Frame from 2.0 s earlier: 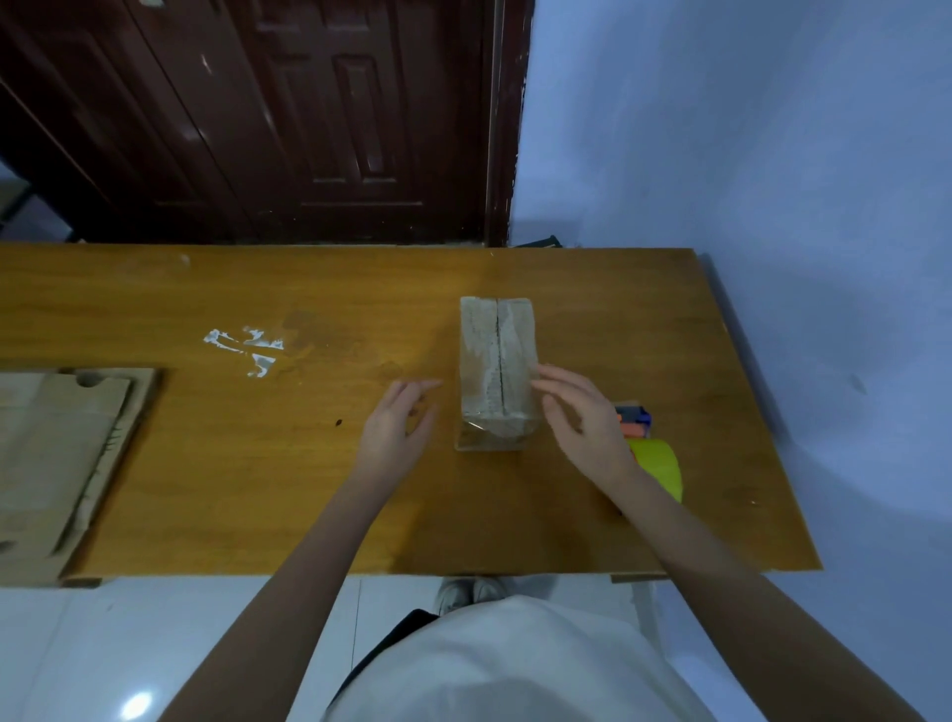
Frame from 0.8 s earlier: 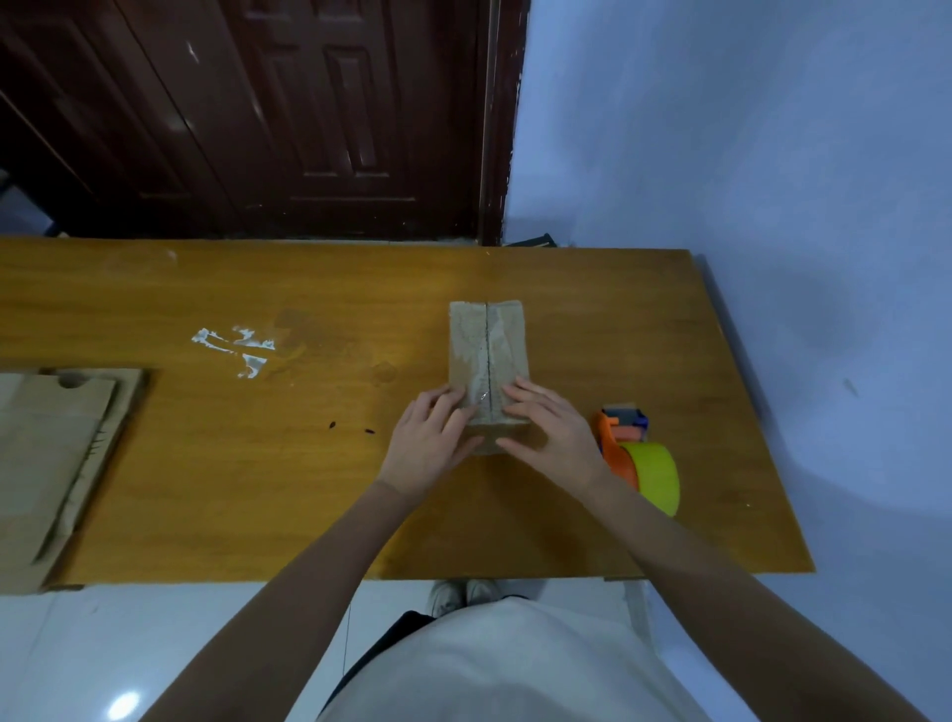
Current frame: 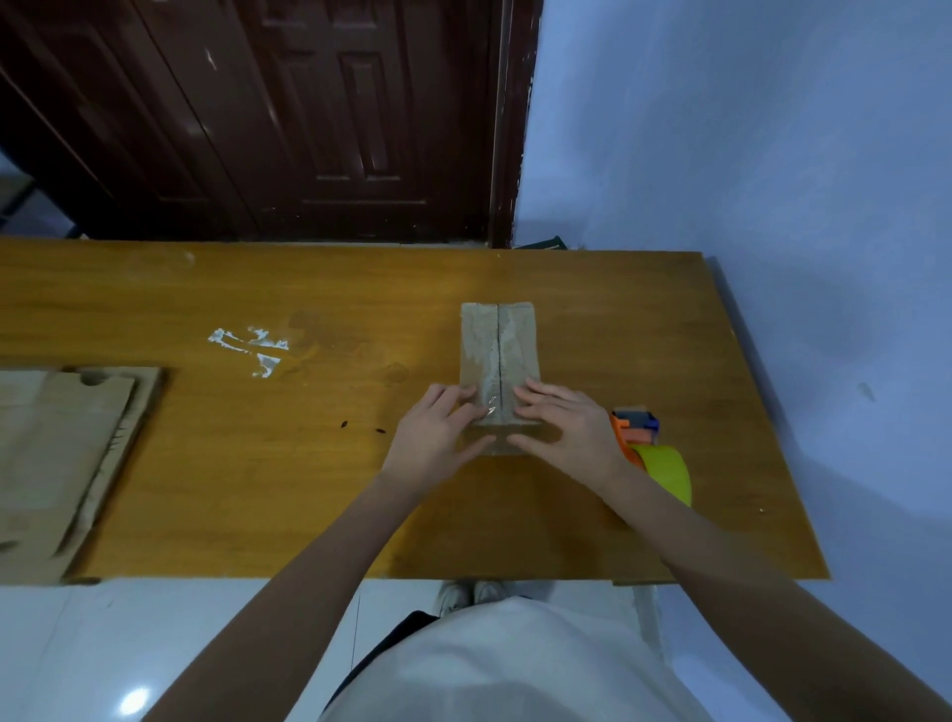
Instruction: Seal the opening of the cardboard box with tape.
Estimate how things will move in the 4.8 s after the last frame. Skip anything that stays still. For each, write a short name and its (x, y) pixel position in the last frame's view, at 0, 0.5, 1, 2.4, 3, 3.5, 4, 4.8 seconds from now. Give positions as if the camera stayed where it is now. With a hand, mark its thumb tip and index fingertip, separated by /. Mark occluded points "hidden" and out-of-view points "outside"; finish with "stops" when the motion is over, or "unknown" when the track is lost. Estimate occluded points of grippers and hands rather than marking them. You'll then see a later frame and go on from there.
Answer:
small brown cardboard box: (500, 375) (500, 375) (500, 375) (477, 372) (501, 383) (510, 375) stops
blue and orange tape dispenser with yellow roll: (650, 463) (650, 463) (650, 463) (650, 463) (650, 463) (650, 463) (648, 465) (676, 423)
left hand: (487, 434)/(476, 413) (439, 431)/(478, 405) (458, 406)/(474, 381) (473, 300)/(455, 312) (510, 336)/(511, 292) (513, 417)/(510, 392) (509, 414)/(511, 371) (576, 444)/(601, 375)
right hand: (514, 432)/(516, 409) (529, 423)/(515, 408) (553, 374)/(534, 346) (518, 393)/(520, 401) (525, 406)/(516, 425) (560, 418)/(579, 389) (617, 509)/(690, 469) (683, 454)/(707, 455)

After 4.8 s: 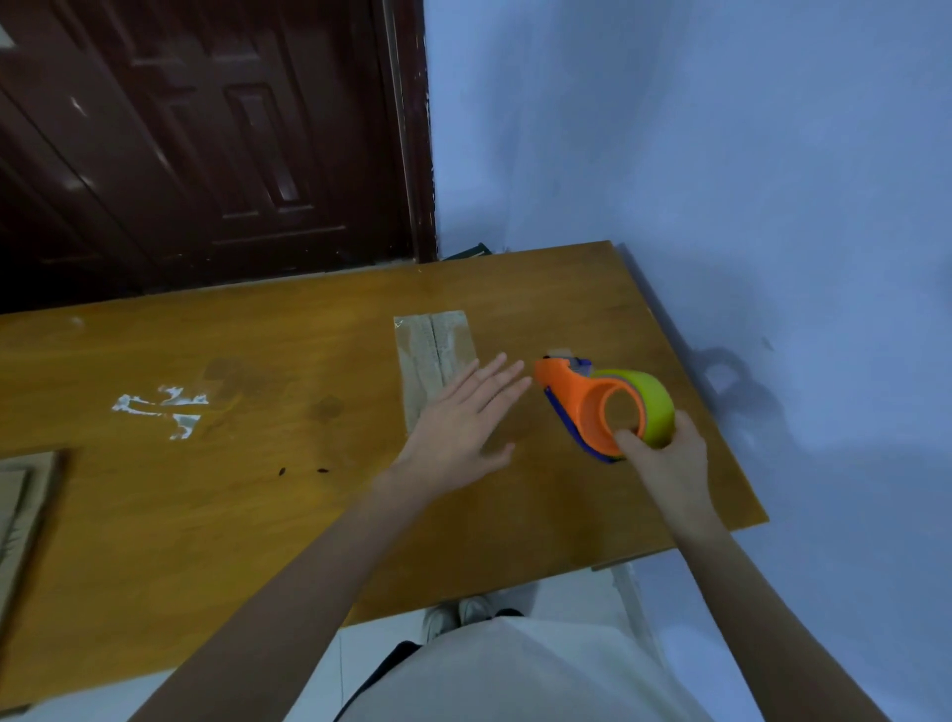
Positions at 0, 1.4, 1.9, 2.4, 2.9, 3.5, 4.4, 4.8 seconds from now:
blue and orange tape dispenser with yellow roll: (604, 406) (521, 322) (516, 346) (507, 366) (494, 360) (539, 327) (539, 385) (535, 382)
left hand: (516, 445)/(528, 374) (417, 286)/(439, 301) (430, 351)/(457, 363) (426, 378)/(443, 384) (411, 360)/(431, 386) (362, 386)/(380, 405) (369, 410)/(373, 440) (374, 410)/(376, 441)
right hand: (616, 435)/(637, 431) (509, 328)/(555, 272) (511, 343)/(561, 303) (499, 359)/(556, 332) (488, 342)/(547, 329) (545, 300)/(599, 304) (502, 396)/(556, 362) (494, 396)/(539, 356)

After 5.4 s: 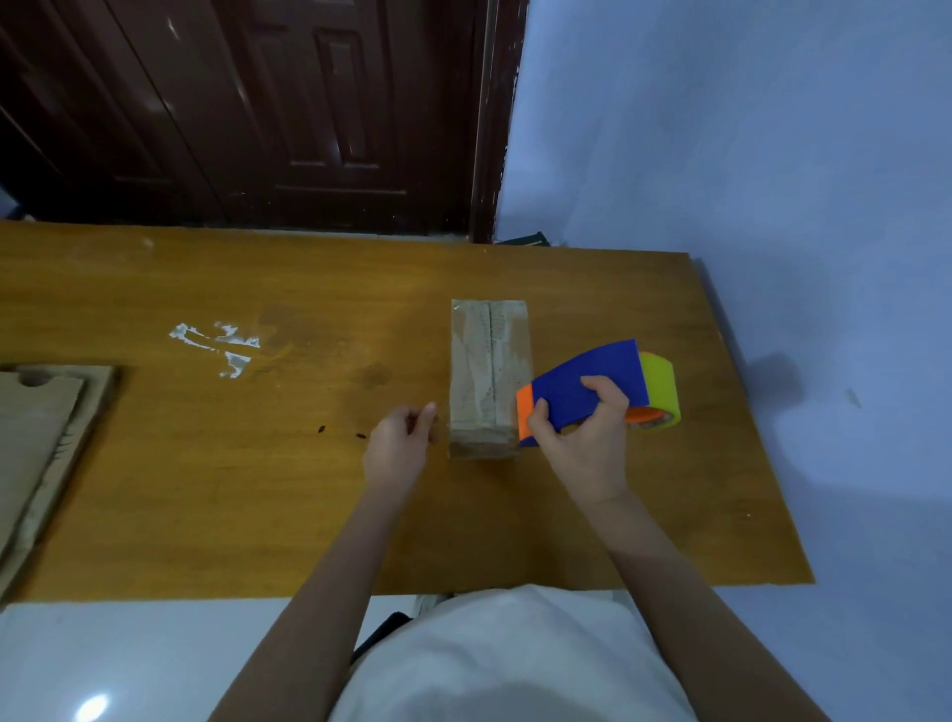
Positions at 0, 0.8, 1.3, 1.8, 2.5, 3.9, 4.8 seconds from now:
blue and orange tape dispenser with yellow roll: (598, 390) (596, 390) (605, 392) (628, 403) (635, 401) (657, 385) (611, 409)
left hand: (430, 400)/(430, 424) (463, 391)/(456, 384) (521, 456)/(503, 387) (500, 436)/(498, 391) (503, 455)/(519, 402) (513, 431)/(528, 398) (493, 453)/(517, 402)
right hand: (540, 401)/(576, 376) (536, 396)/(570, 369) (561, 393)/(609, 364) (623, 383)/(673, 383) (626, 385)/(677, 380) (627, 373)/(675, 348) (568, 391)/(613, 371)

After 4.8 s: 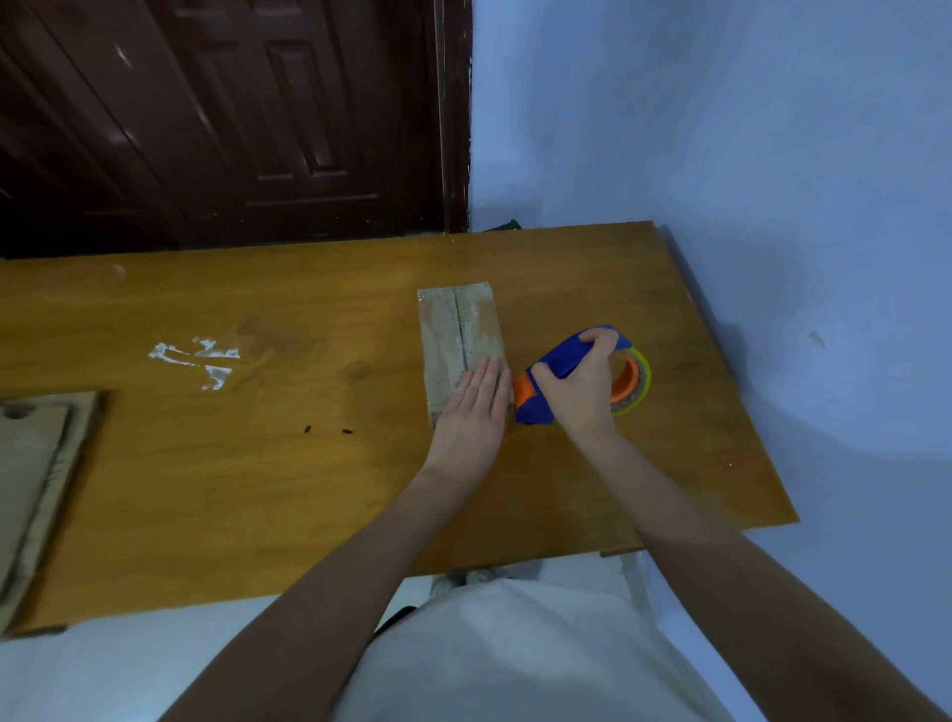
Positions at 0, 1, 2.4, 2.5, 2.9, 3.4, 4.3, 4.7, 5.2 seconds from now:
blue and orange tape dispenser with yellow roll: (582, 375) (603, 416) (624, 438) (624, 444) (634, 452) (629, 437) stops
left hand: (475, 431)/(492, 380) (512, 412)/(508, 364) (622, 456)/(618, 456) (605, 435)/(578, 434) (608, 384)/(591, 383) (594, 360)/(588, 375) (419, 384)/(410, 372) (421, 418)/(428, 393) (436, 432)/(426, 399)
right hand: (539, 363)/(579, 338) (592, 372)/(596, 379) (632, 403)/(608, 421) (638, 405)/(610, 432) (643, 403)/(624, 435) (651, 382)/(628, 403) (521, 371)/(514, 364) (527, 411)/(517, 386) (521, 425)/(520, 395)

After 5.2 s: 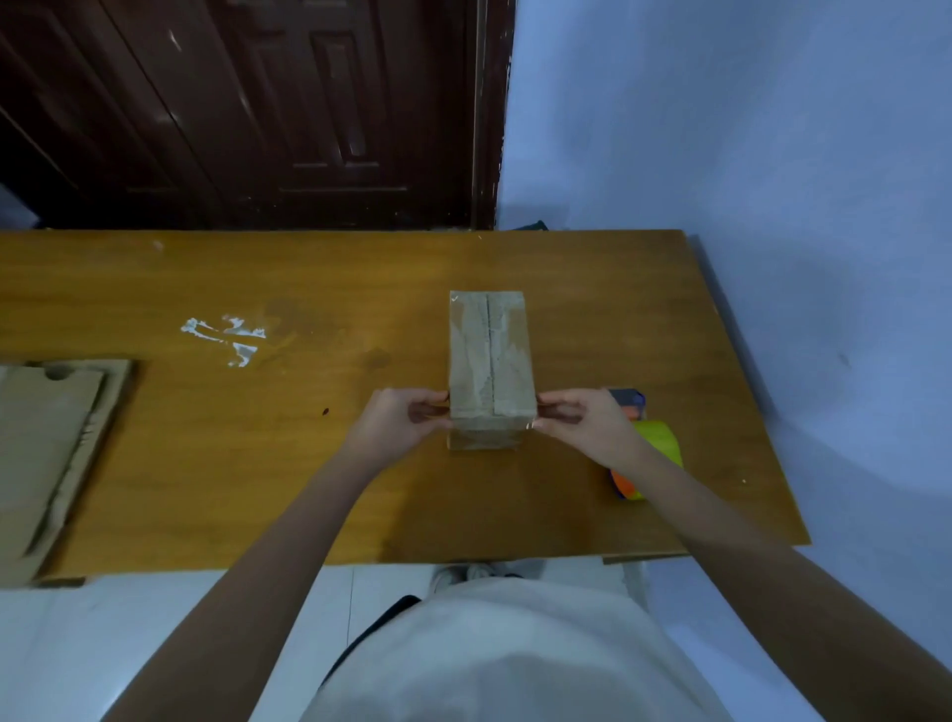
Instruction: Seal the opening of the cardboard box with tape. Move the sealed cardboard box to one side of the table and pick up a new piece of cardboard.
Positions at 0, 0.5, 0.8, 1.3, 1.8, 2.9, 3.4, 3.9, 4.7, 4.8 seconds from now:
small brown cardboard box: (491, 369) (491, 369) (491, 369) (491, 369) (491, 369) (491, 369) (494, 366) (422, 298) (153, 392) (112, 419)
left hand: (450, 422)/(442, 390) (453, 422)/(441, 389) (461, 417)/(443, 387) (477, 414)/(465, 383) (458, 421)/(459, 380) (476, 300)/(478, 280) unknown
right hand: (534, 422)/(535, 392) (532, 419)/(532, 391) (521, 419)/(529, 381) (523, 413)/(523, 385) (495, 416)/(521, 392) (564, 400)/(556, 420) (536, 380)/(493, 400) (449, 302)/(481, 305) (198, 399)/(233, 345) (160, 424)/(193, 370)

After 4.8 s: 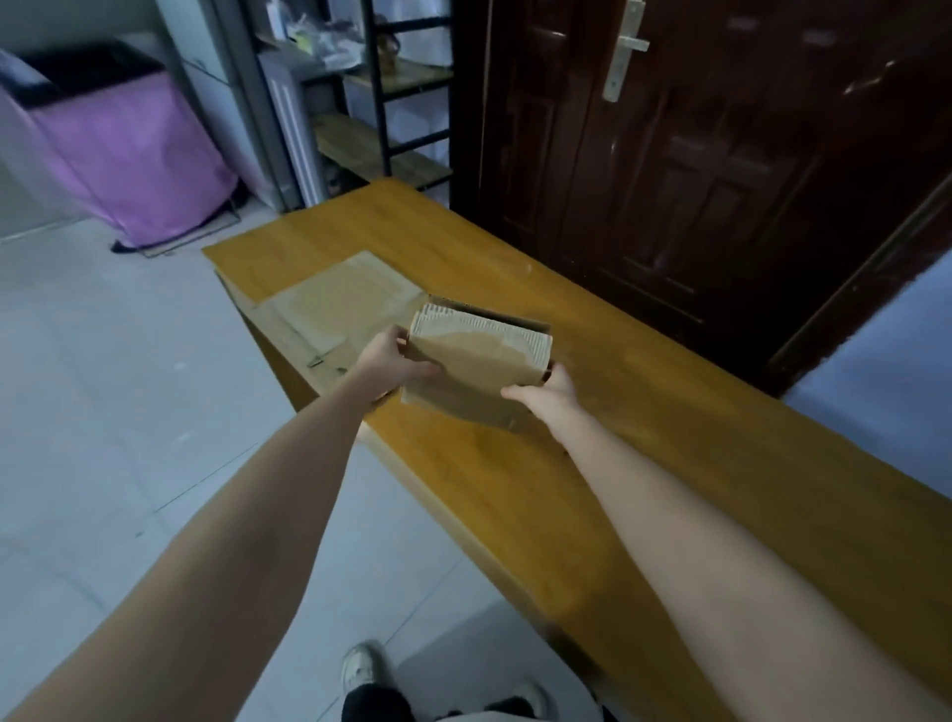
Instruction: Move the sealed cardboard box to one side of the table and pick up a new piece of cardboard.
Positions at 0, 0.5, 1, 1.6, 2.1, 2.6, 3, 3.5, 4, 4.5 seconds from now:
small brown cardboard box: (476, 362) (349, 312) (332, 258) (384, 211) (420, 193) (447, 194) (456, 203) stops
left hand: (445, 364)/(412, 335) (316, 321)/(293, 294) (306, 262)/(285, 245) (358, 208)/(348, 194) (393, 187)/(396, 176) (420, 189)/(424, 179) (426, 198)/(430, 188) (401, 213)/(399, 205) (375, 226)/(363, 220) (321, 281)/(325, 284)
right hand: (501, 385)/(533, 366) (360, 337)/(405, 322) (345, 264)/(382, 258) (396, 219)/(438, 219) (424, 214)/(456, 211) (453, 213)/(481, 208) (461, 221)/(487, 218) (451, 233)/(481, 234) (422, 256)/(447, 262) (368, 322)/(392, 330)

